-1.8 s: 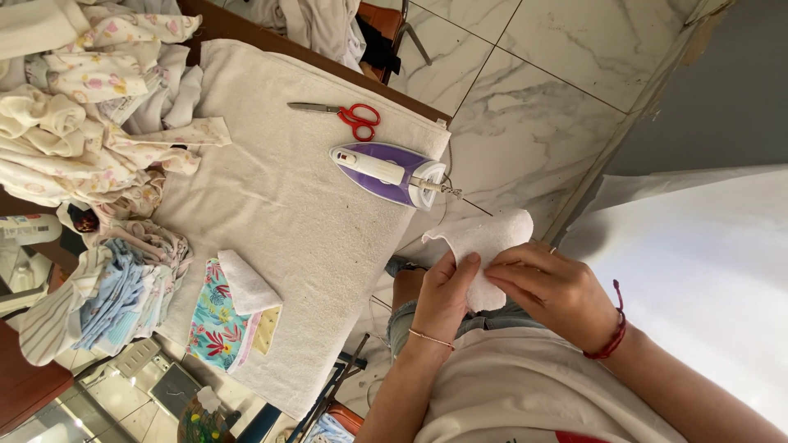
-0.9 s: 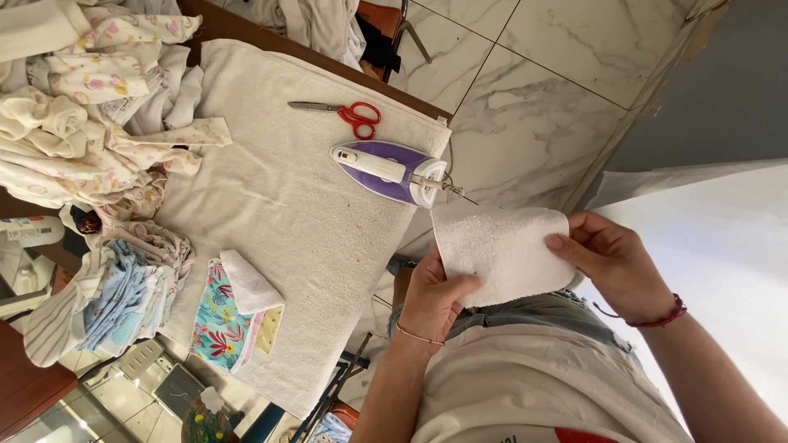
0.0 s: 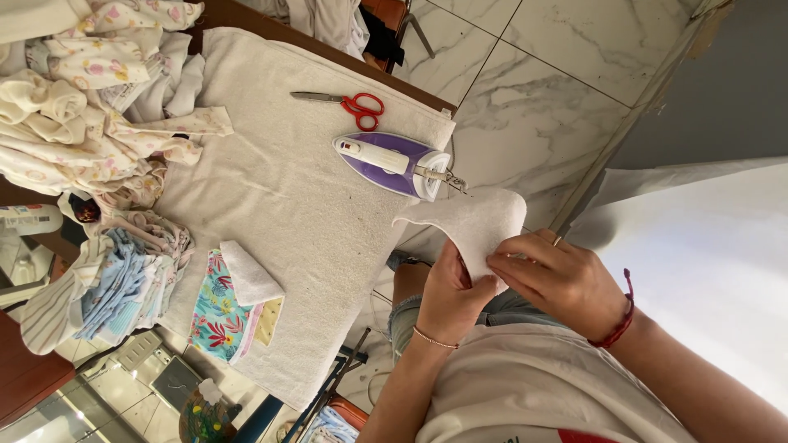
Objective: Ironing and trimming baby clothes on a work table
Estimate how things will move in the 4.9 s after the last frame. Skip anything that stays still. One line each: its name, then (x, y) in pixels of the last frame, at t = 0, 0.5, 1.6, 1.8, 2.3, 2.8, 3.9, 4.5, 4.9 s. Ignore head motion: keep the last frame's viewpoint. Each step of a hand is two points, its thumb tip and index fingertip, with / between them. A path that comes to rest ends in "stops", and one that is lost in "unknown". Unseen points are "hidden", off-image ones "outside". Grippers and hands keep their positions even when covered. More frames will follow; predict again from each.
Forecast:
small pink cloth with white terry back: (481, 228) (495, 239) (500, 241) (505, 252) (499, 226) (493, 226) (487, 224) (468, 236) (374, 285)
left hand: (491, 281)/(482, 231) (493, 286)/(478, 233) (482, 281)/(470, 232) (483, 310)/(482, 265) (491, 250)/(492, 219) (506, 257)/(501, 235) (504, 253)/(492, 250) (480, 274)/(464, 235) (355, 355)/(360, 281)
right hand: (501, 262)/(494, 266) (573, 237)/(546, 233) (602, 243)/(598, 246) (594, 210)/(542, 227) (548, 235)/(549, 207) (626, 196)/(640, 179) (540, 233)/(537, 223) (598, 184)/(627, 151) (423, 245)/(422, 222)

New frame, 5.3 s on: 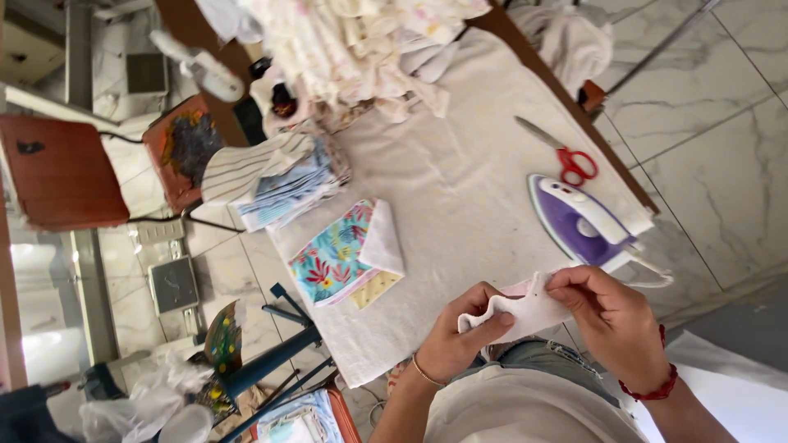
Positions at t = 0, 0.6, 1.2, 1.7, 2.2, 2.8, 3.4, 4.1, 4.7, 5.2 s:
small pink cloth with white terry back: (523, 310) (411, 307) (418, 292) (432, 291) (447, 293) (448, 295) (442, 289) (448, 285) (447, 279) (451, 279)
left hand: (511, 318)/(507, 318) (405, 321)/(405, 317) (409, 302)/(410, 298) (433, 297)/(435, 293) (433, 295)/(434, 289) (441, 291)/(442, 285) (437, 280)/(444, 263) (410, 271)/(420, 265) (420, 270)/(445, 262) (425, 269)/(447, 261)
right hand: (562, 291)/(553, 288) (443, 295)/(442, 284) (445, 254)/(441, 255) (457, 262)/(451, 260) (559, 285)/(554, 281) (467, 257)/(466, 255) (454, 259)/(448, 255) (583, 297)/(600, 295) (467, 295)/(461, 282) (485, 261)/(486, 248)

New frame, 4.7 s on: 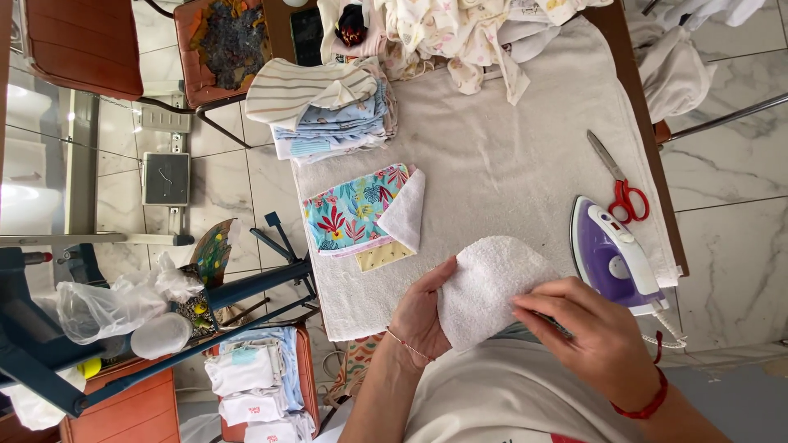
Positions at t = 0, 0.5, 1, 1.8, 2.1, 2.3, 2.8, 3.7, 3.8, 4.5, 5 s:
small pink cloth with white terry back: (490, 285) (491, 285) (497, 265) (473, 248) (474, 245) (474, 246) (476, 243) (491, 246) stops
left hand: (457, 263)/(485, 263) (461, 263)/(485, 262) (507, 289)/(488, 257) (487, 265)/(459, 254) (490, 265)/(459, 257) (487, 262)/(461, 257) (484, 258)/(459, 247) (449, 275)/(465, 268) (453, 269)/(471, 258) (461, 279)/(475, 283) (463, 278)/(477, 278)
right hand: (518, 313)/(517, 300) (545, 284)/(551, 271) (526, 283)/(539, 250) (503, 278)/(503, 274) (504, 271)/(504, 272) (507, 273)/(505, 272) (529, 277)/(526, 273) (521, 279)/(532, 268) (528, 264)/(531, 253) (524, 249)/(523, 247) (567, 321)/(577, 331)

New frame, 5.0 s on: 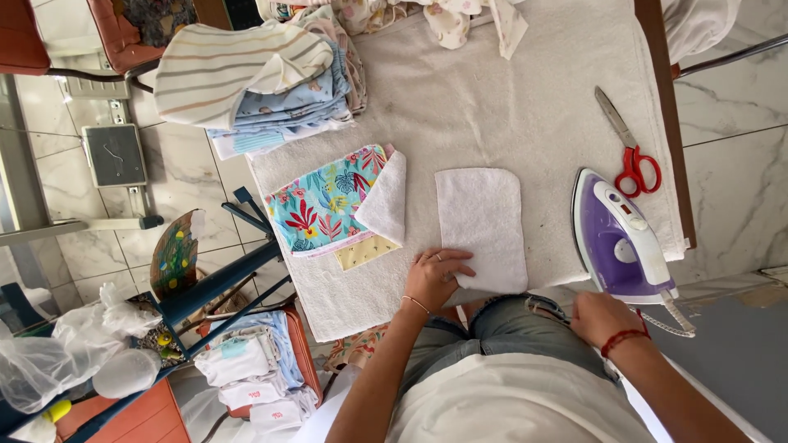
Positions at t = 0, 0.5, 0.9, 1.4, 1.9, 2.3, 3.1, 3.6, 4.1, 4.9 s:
small pink cloth with white terry back: (481, 229) (486, 202) (487, 198) (485, 200) (485, 200) (485, 200) (485, 200) (481, 197) (477, 193) (468, 195)
purple and white iron: (621, 235) (621, 235) (621, 235) (621, 235) (616, 232) (622, 228) (620, 231) (620, 231) (608, 224) (489, 195)
left hand: (454, 277)/(469, 277) (456, 189)/(448, 175) (452, 170)/(444, 156) (499, 299)/(514, 270) (522, 349)/(528, 352) (544, 346)/(539, 337) (511, 284)/(498, 276) (455, 193)/(443, 184) (434, 168)/(432, 171) (388, 226)/(387, 220)
right hand: (567, 312)/(577, 321) (518, 189)/(521, 183) (521, 191)/(531, 167) (573, 314)/(581, 323) (624, 237)/(654, 210) (625, 230)/(647, 207) (533, 257)/(539, 257) (506, 205)/(504, 193) (598, 227)/(632, 206) (480, 219)/(469, 188)

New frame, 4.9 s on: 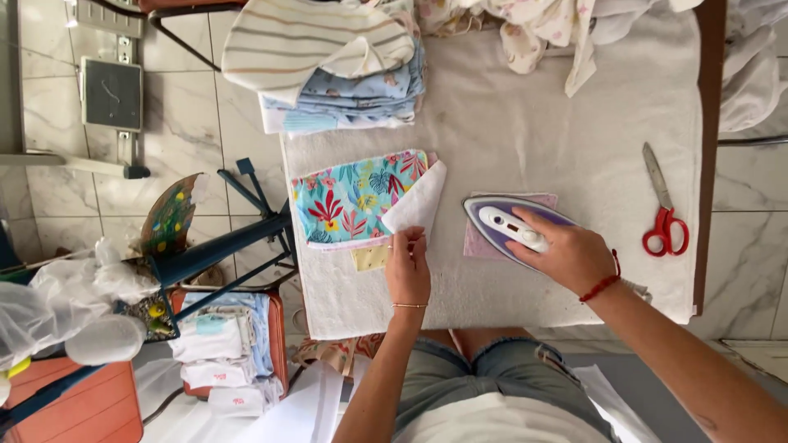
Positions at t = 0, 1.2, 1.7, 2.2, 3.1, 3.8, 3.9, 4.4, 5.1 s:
purple and white iron: (526, 231) (503, 227) (504, 223) (544, 246) (544, 251) (533, 274) (523, 286) (520, 258) (564, 240)
left hand: (419, 242)/(420, 236) (463, 259)/(456, 260) (463, 262)/(456, 262) (462, 206)/(468, 206) (410, 275)/(406, 271) (466, 263)/(459, 259) stops
right hand: (517, 254)/(513, 221) (487, 226)/(502, 196) (490, 220)/(508, 193) (534, 238)/(562, 220) (537, 257)/(553, 225) (517, 272)/(535, 244) (515, 289)/(524, 255) (509, 271)/(518, 238) (555, 229)/(576, 212)

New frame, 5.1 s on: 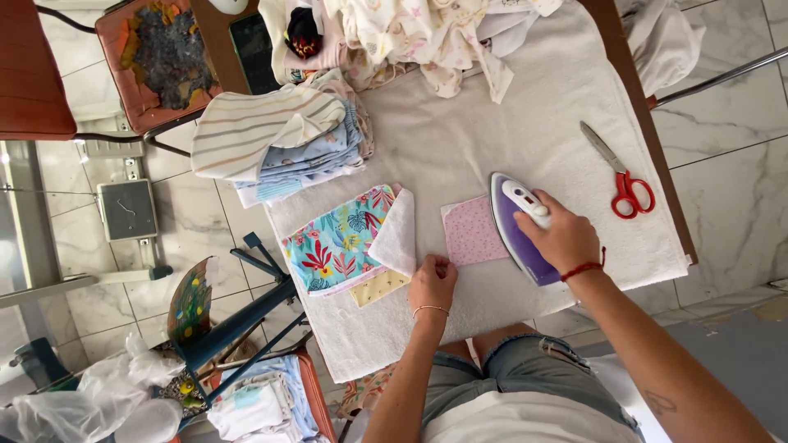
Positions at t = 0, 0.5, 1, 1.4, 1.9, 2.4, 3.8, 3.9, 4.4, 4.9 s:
small pink cloth with white terry back: (480, 229) (480, 229) (480, 229) (479, 231) (506, 139) (544, 97) (544, 97) (540, 97) (503, 181) (474, 297)
purple and white iron: (528, 225) (528, 242) (468, 211) (508, 209) (582, 268) (579, 258) (575, 239) (575, 239) (575, 239) (563, 238)
left hand: (450, 268)/(444, 267) (438, 210)/(433, 211) (412, 227)/(410, 224) (456, 241)/(440, 231) (504, 161)/(494, 150) (543, 164)/(556, 149) (440, 273)/(435, 258) (434, 277)/(432, 259) (346, 260)/(346, 264) (413, 284)/(410, 283)
right hand: (510, 218)/(526, 198) (516, 245)/(522, 211) (452, 218)/(443, 190) (492, 207)/(496, 179) (584, 258)/(599, 236) (580, 247)/(594, 223) (583, 106)/(593, 103) (560, 101)/(580, 101) (519, 184)/(529, 154) (558, 255)/(577, 232)

